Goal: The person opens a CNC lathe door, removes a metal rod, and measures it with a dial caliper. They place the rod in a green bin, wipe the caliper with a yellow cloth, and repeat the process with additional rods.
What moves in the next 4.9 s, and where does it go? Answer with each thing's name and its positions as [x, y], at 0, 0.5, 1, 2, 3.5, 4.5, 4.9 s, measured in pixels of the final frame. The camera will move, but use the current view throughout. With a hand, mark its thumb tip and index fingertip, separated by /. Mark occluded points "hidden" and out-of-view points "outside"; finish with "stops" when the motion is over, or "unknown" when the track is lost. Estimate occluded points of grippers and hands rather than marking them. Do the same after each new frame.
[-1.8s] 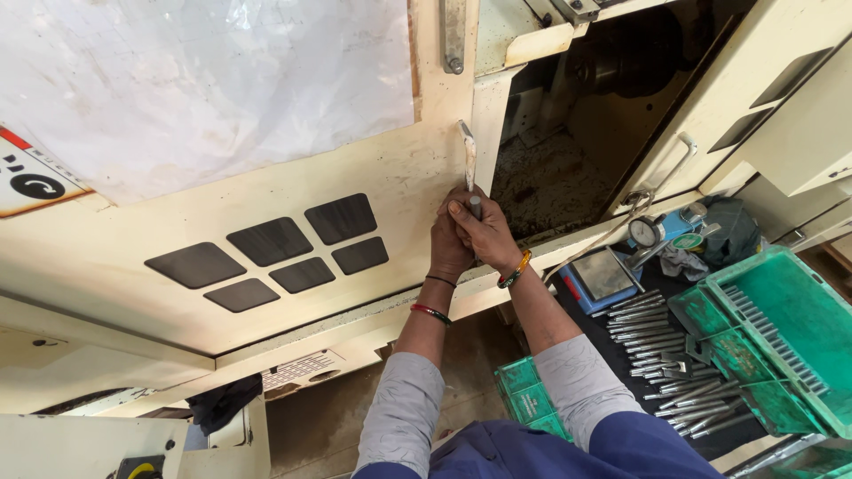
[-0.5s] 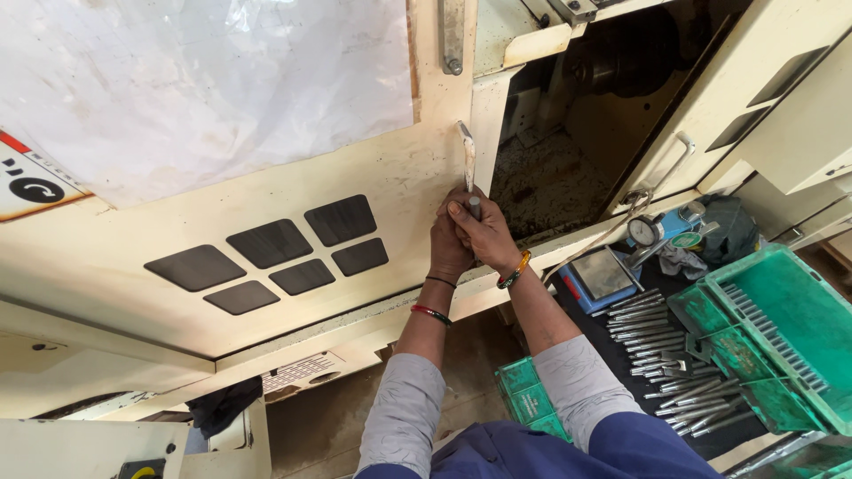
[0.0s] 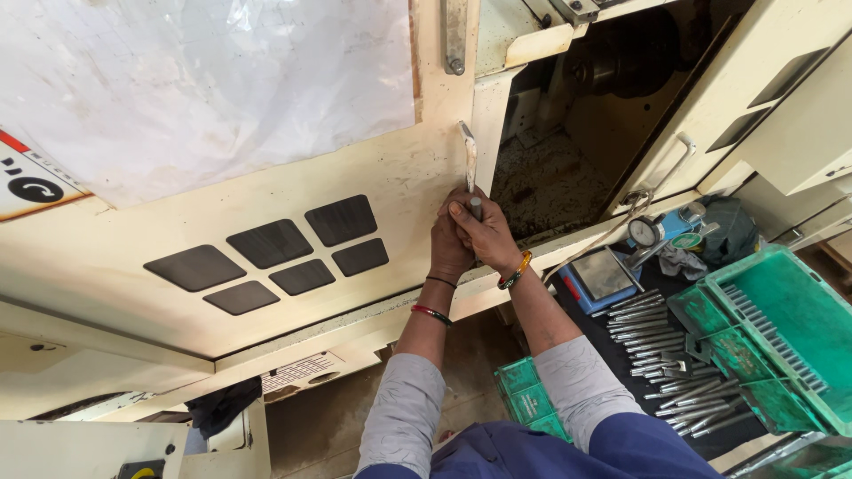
dull steel rod: [475, 213] [474, 213] [475, 211] [475, 215] [476, 212] [492, 223] [487, 222]
left hand: [482, 220]/[462, 195] [481, 222]/[460, 194] [481, 220]/[461, 196] [483, 224]/[460, 195] [482, 222]/[460, 196] [477, 201]/[460, 180] [473, 198]/[463, 181]
right hand: [454, 206]/[444, 212] [453, 207]/[442, 214] [453, 206]/[444, 213] [453, 208]/[444, 214] [454, 207]/[445, 213] [477, 194]/[482, 217] [465, 206]/[466, 220]

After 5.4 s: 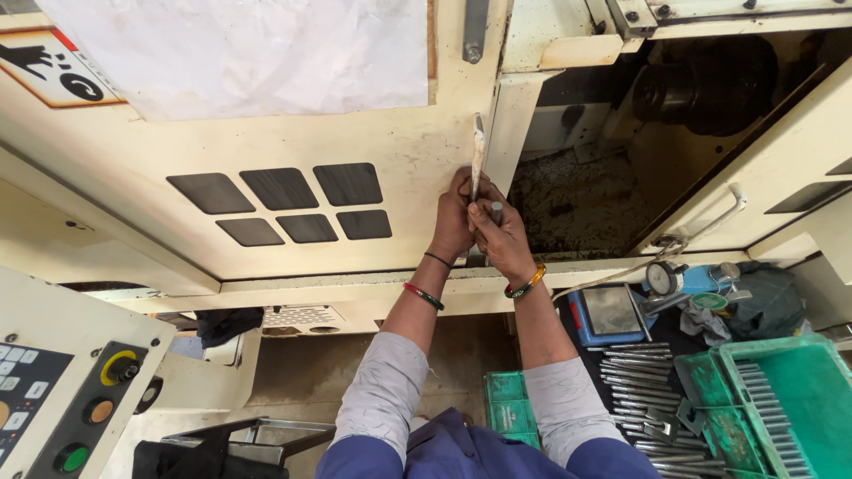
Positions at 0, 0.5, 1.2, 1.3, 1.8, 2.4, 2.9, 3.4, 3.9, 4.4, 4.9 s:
cream sliding lathe door: [280, 133] [278, 134] [278, 133] [277, 133] [277, 132] [277, 135] [271, 131] [198, 136] [73, 122] [6, 136] outside
dull steel rod: [494, 224] [493, 224] [493, 223] [493, 224] [492, 225] [491, 225] [496, 234] [438, 243] [380, 195] [371, 163] [362, 132]
shiny machined steel rod: hidden hidden hidden hidden hidden hidden hidden hidden [306, 106] [302, 77] [343, 128]
left hand: [494, 201]/[484, 178] [494, 201]/[482, 178] [495, 200]/[482, 178] [495, 201]/[483, 178] [492, 201]/[480, 178] [490, 199]/[480, 180] [492, 204]/[477, 181] [416, 214]/[404, 200] [246, 203]/[266, 210] [193, 227]/[219, 236] [175, 236]/[200, 241]
right hand: [475, 208]/[468, 192] [474, 207]/[466, 187] [473, 206]/[465, 189] [474, 207]/[466, 188] [472, 207]/[465, 190] [472, 208]/[463, 201] [477, 212]/[472, 232] [423, 216]/[417, 234] [391, 177]/[406, 168] [323, 103]/[324, 118] [379, 124]/[398, 117]

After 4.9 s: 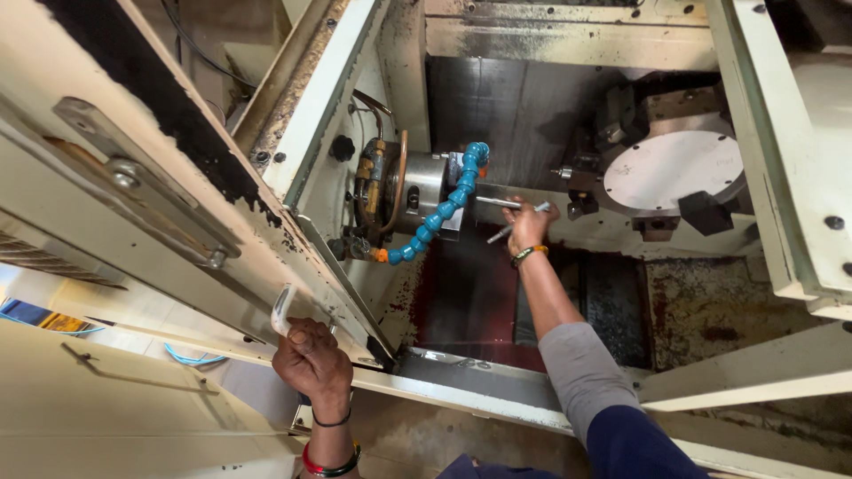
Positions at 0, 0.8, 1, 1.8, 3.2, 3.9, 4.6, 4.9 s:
cream sliding lathe door: [140, 213] [138, 220] [138, 219] [136, 217] [377, 272] [416, 297] [654, 351] [654, 351]
dull steel rod: [499, 202] [479, 200] [480, 200] [480, 200] hidden hidden hidden hidden
shiny machined steel rod: [509, 229] [453, 245] [456, 249] [462, 261] hidden outside outside outside
left hand: [295, 336]/[316, 332] [295, 338]/[313, 343] [296, 341]/[314, 343] [305, 327]/[323, 325] [439, 286]/[442, 259] [614, 412]/[582, 365] outside outside
right hand: [522, 198]/[545, 193] [475, 198]/[498, 186] [470, 206]/[494, 191] [470, 210]/[494, 190] outside outside outside outside

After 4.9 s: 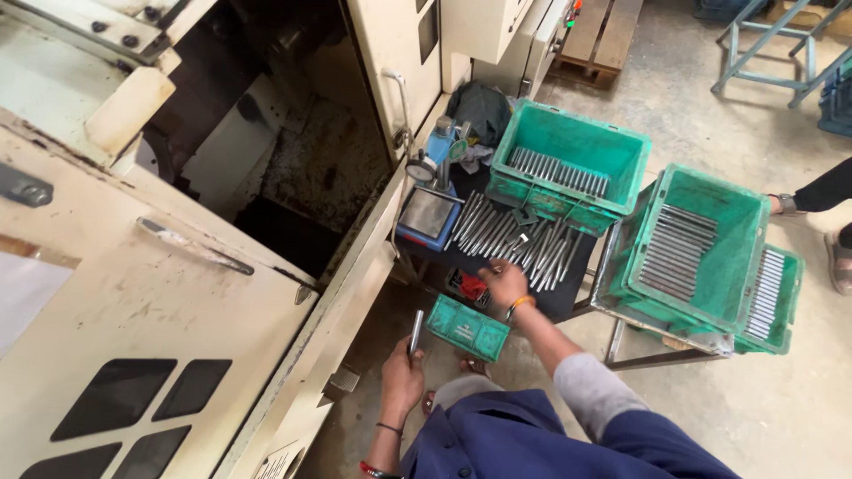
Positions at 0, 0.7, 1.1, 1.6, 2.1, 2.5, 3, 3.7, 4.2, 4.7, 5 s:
shiny machined steel rod: [415, 335] [427, 307] [429, 306] [413, 305] [385, 309] [380, 321] [368, 334] [372, 361] [356, 385] [351, 382] [336, 389]
flat metal snap gauge: [519, 243] [521, 227] [520, 211] [489, 236] [405, 300] [390, 313] [377, 335] [377, 352] [369, 318] [361, 316] [355, 341]
left hand: [417, 352]/[413, 336] [431, 321]/[425, 308] [436, 318]/[429, 308] [423, 313]/[417, 307] [402, 312]/[392, 308] [384, 337]/[370, 325] [370, 347]/[360, 349] [401, 360]/[382, 369] [360, 365]/[366, 391] [364, 360]/[356, 361] [355, 362]/[353, 370]
right hand: [479, 269]/[492, 260] [501, 229]/[523, 228] [508, 213]/[535, 219] [483, 240]/[497, 242] [395, 279]/[401, 301] [377, 293]/[388, 310] [361, 311]/[376, 329] [342, 344]/[371, 355] [346, 297]/[356, 313] [361, 285]/[368, 303] [359, 315]/[357, 329]

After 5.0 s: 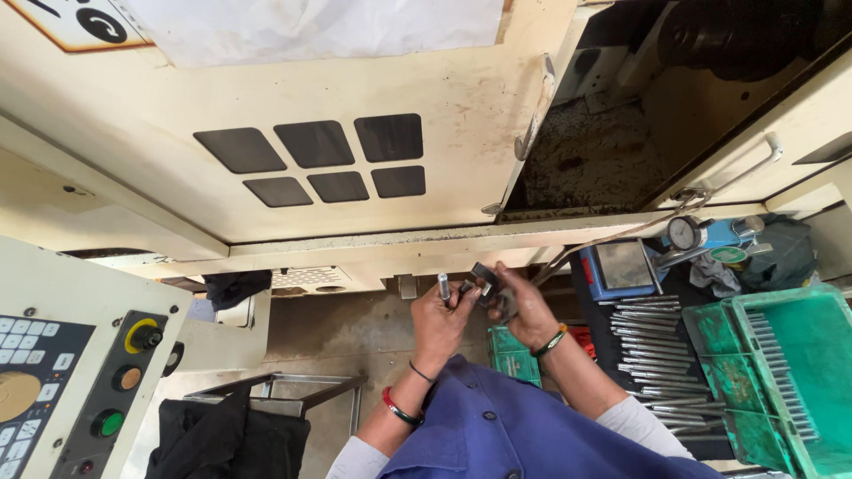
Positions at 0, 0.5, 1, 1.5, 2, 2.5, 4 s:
shiny machined steel rod: [445, 289] [484, 284] [494, 291] [495, 318] [513, 336] [545, 373] [568, 297]
flat metal snap gauge: [485, 279] [499, 299] [498, 305] [490, 326] [505, 329] [536, 360] [665, 363]
left hand: [475, 290]/[466, 292] [473, 300]/[473, 280] [480, 304]/[478, 286] [492, 329]/[490, 324] [507, 353]/[492, 338] [551, 396]/[514, 382] [560, 317]/[567, 301]
right hand: [505, 269]/[491, 275] [503, 270]/[498, 287] [503, 269]/[495, 290] [482, 295]/[489, 320] [501, 299]/[499, 333] [529, 341]/[520, 356] [578, 314]/[587, 305]

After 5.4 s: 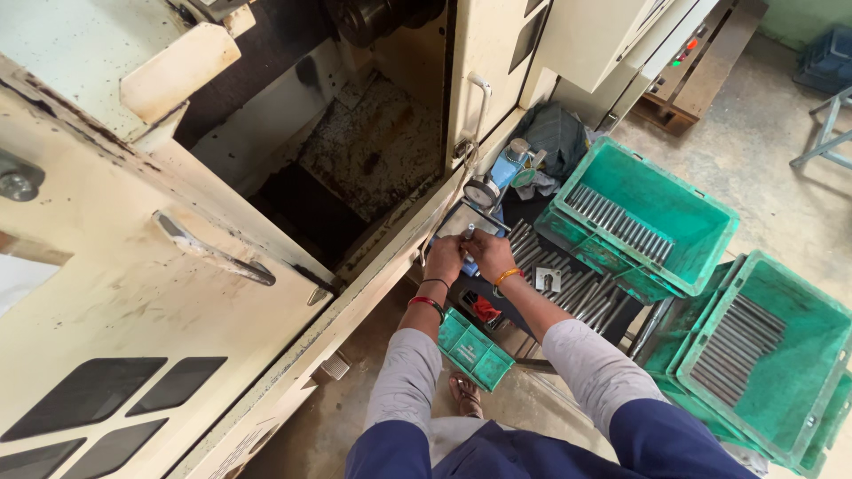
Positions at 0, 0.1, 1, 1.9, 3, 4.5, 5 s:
shiny machined steel rod: [467, 234] [468, 236] [471, 225] [472, 223] [473, 223] [545, 227] [633, 228]
left hand: [465, 244]/[465, 240] [467, 244]/[465, 241] [469, 233]/[465, 235] [467, 231]/[465, 233] [468, 229]/[468, 230] [531, 234]/[531, 235] [601, 219]/[599, 225]
right hand: [464, 242]/[466, 235] [465, 242]/[466, 234] [467, 231]/[468, 224] [469, 228]/[469, 220] [468, 227]/[470, 221] [534, 233]/[541, 223] [607, 232]/[616, 238]

